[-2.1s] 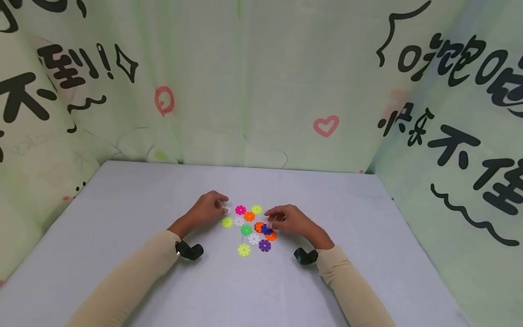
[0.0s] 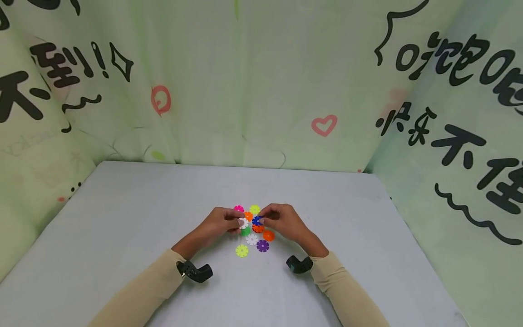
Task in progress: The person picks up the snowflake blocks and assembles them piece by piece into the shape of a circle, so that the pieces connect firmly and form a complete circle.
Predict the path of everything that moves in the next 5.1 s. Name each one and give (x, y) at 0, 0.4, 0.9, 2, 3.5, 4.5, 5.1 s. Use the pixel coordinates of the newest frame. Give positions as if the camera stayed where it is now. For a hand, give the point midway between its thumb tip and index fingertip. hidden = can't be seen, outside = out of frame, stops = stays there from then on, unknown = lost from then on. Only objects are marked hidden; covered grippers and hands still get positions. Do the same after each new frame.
blue snowflake block: (257, 221) (254, 222) (253, 219) (250, 220) (247, 220) (241, 220) (242, 220)

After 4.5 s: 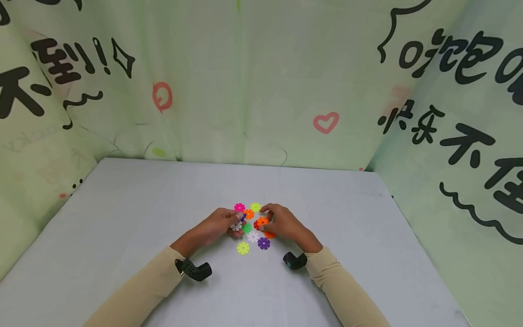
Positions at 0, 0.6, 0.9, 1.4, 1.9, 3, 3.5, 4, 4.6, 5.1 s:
orange snowflake block: (262, 222) (263, 220) (261, 218) (256, 216) (254, 215) (252, 215) (250, 213) (249, 211) (247, 213) (243, 212)
right hand: (267, 221) (269, 217) (268, 214) (265, 211) (262, 210) (261, 210) (260, 207) (259, 206) (258, 208) (265, 213)

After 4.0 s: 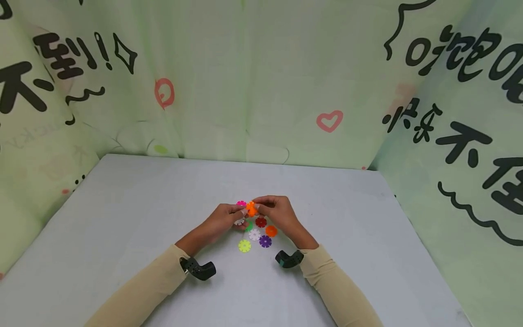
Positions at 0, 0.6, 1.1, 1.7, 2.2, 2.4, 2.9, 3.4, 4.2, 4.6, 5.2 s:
white snowflake block: (239, 221) (238, 225) (234, 222) (232, 222) (231, 225) (230, 227) (229, 227) hidden hidden (231, 232) (231, 230)
blue snowflake block: hidden (245, 217) (238, 215) (236, 216) (235, 218) (234, 218) (233, 220) hidden hidden (236, 223) (235, 222)
orange snowflake block: (252, 208) (250, 210) (245, 209) (245, 212) (244, 212) (243, 212) (240, 215) stops
dark red snowflake block: (261, 222) (261, 222) (261, 222) (261, 222) (259, 222) (259, 222) (259, 222) (258, 220) (254, 214) (252, 215) (249, 215)
right hand: (261, 203) (261, 205) (267, 210) (268, 218) (266, 221) (266, 222) (266, 221) (268, 218) (265, 213) (263, 214) (259, 218)

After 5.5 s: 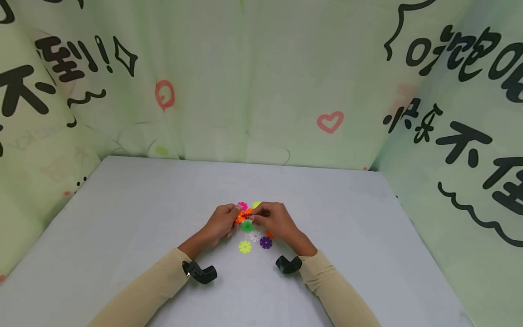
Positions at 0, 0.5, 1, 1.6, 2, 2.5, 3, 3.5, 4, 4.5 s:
right hand: (258, 216) (261, 214) (269, 206) (269, 202) (265, 203) (266, 205) (270, 199) (263, 199) stops

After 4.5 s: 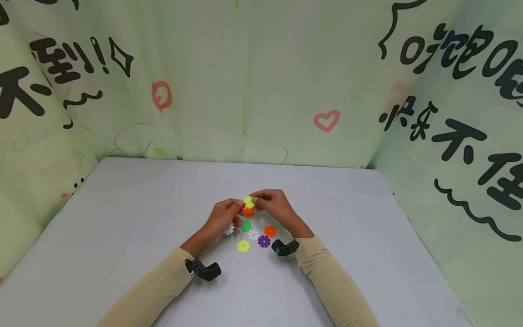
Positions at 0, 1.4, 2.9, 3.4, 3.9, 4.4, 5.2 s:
white snowflake block: (230, 229) (226, 231) (220, 237) stops
orange snowflake block: (238, 213) (232, 217) hidden (228, 223) stops
yellow snowflake block: (249, 202) (243, 203) (236, 209) (236, 209) stops
right hand: (259, 197) (259, 197) (256, 212) (258, 213) (260, 210) stops

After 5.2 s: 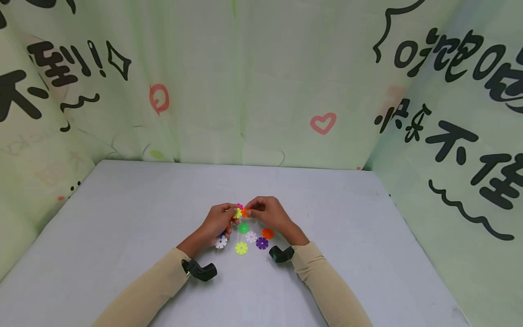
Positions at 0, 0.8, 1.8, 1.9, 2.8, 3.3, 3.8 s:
orange snowflake block: (228, 227) (226, 225) (221, 224) (220, 223) (217, 228) (218, 230) (219, 232)
yellow snowflake block: (237, 213) (235, 212) (228, 209) (226, 209) (226, 215) stops
orange snowflake block: (244, 213) (243, 209) (235, 205) (234, 205) hidden hidden hidden
green snowflake block: (243, 228) (243, 228) (243, 228) (243, 228) (243, 228) (247, 220) (247, 212)
left hand: (246, 208) (244, 204) (236, 201) (235, 201) (242, 204) (242, 208) (243, 209)
right hand: (255, 210) (251, 208) (249, 225) (250, 226) (252, 224) (255, 216) (255, 208)

